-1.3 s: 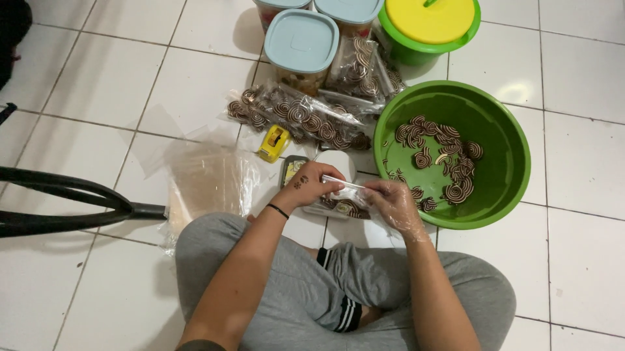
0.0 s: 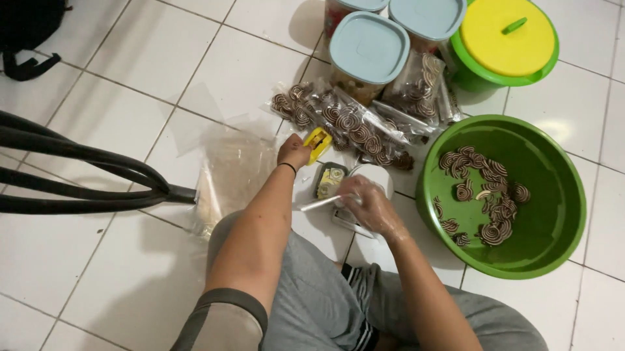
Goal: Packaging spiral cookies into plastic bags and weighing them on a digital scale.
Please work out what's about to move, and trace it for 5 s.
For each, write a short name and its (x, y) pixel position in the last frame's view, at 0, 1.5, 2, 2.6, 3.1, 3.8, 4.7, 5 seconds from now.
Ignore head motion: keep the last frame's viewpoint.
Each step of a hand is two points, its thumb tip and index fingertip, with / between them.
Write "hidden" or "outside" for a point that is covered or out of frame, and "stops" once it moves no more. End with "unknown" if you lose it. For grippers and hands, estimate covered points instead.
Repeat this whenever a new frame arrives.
clear plastic bag of spiral cookies: (327, 207) (328, 184) (353, 184) (401, 213) (401, 217) (400, 223) (394, 216) (397, 217)
left hand: (311, 144)/(303, 146) (300, 149)/(297, 147) (345, 145)/(340, 117) (401, 204)/(388, 162) (402, 206)/(384, 165) (398, 209)/(400, 204) (391, 202)/(396, 198) (391, 200)/(393, 197)
right hand: (340, 199)/(334, 195) (315, 171)/(311, 152) (364, 179)/(363, 167) (411, 210)/(414, 197) (408, 215)/(407, 203) (418, 218)/(420, 203) (406, 219)/(411, 205) (422, 209)/(431, 206)

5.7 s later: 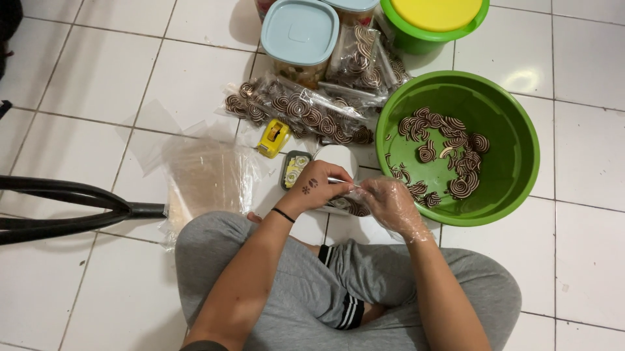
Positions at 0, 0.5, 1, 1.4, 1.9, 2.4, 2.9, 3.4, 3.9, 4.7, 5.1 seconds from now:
clear plastic bag of spiral cookies: (348, 200) (353, 190) (356, 185) (354, 188) (354, 185) (353, 190) (348, 196) (351, 204) (349, 199) (342, 196) (340, 162)
left hand: (349, 186)/(352, 183) (343, 173)/(348, 168) (344, 173)/(348, 164) (339, 170)/(344, 161) (340, 171)/(343, 163) (337, 177)/(345, 174) (343, 184)/(352, 180) (350, 192)/(356, 185) (337, 182)/(340, 181) (327, 176)/(329, 175) (331, 168)/(332, 174)
right hand: (359, 193)/(357, 194) (375, 180)/(373, 176) (379, 181)/(377, 173) (381, 178)/(379, 171) (375, 181)/(376, 172) (376, 186)/(373, 179) (368, 199)/(364, 189) (353, 201)/(350, 194) (367, 196)/(363, 193) (368, 197)/(368, 197) (344, 180)/(346, 178)

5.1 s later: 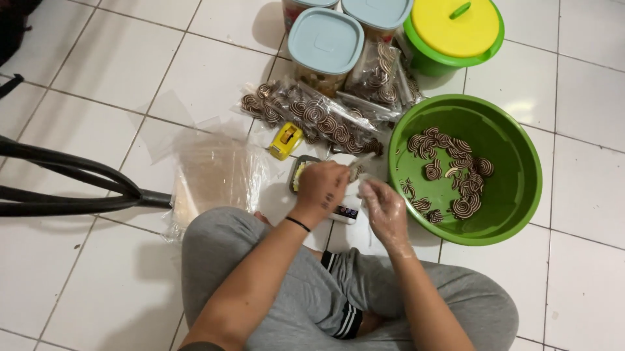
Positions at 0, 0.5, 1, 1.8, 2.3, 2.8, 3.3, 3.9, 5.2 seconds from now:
clear plastic bag of spiral cookies: (357, 171) (318, 139) (347, 120) (338, 122) (352, 129) stops
left hand: (348, 175)/(348, 181) (352, 180)/(349, 178) (347, 168)/(352, 160) (344, 170)/(350, 160) (335, 190)/(338, 185) (348, 204)/(354, 188) (352, 196)/(354, 201) (349, 193)/(357, 175) (348, 205)/(351, 203)
right hand: (360, 188)/(361, 187) (340, 148)/(340, 145) (367, 108)/(360, 107) (334, 123)/(361, 97) (342, 197)/(344, 184) (369, 198)/(365, 195) (369, 192)/(359, 190) (375, 194)/(362, 186) (384, 196)/(352, 195)

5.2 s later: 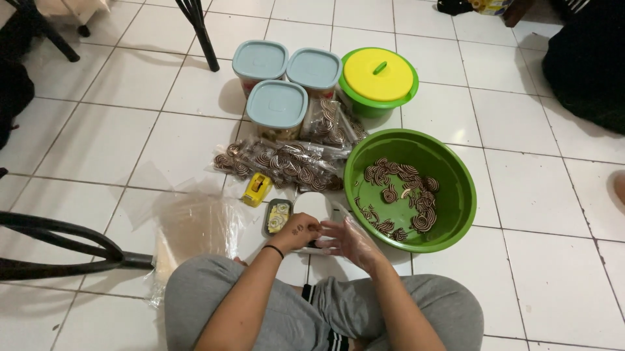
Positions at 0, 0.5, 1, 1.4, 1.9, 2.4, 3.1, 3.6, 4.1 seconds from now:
left hand: (319, 234)/(322, 232) (314, 226)/(314, 214) (321, 234)/(322, 232) (307, 217)/(310, 222) (328, 236)/(328, 238) (318, 226)/(324, 232) (326, 221)/(326, 238) (328, 212)/(325, 224) (286, 199)/(291, 214)
right hand: (346, 218)/(320, 223) (357, 212)/(324, 213) (355, 210)/(323, 214) (342, 219)/(316, 220) (365, 207)/(328, 210) (361, 209)/(328, 210) (322, 236)/(330, 233) (317, 252)/(315, 221) (314, 256)/(306, 231)

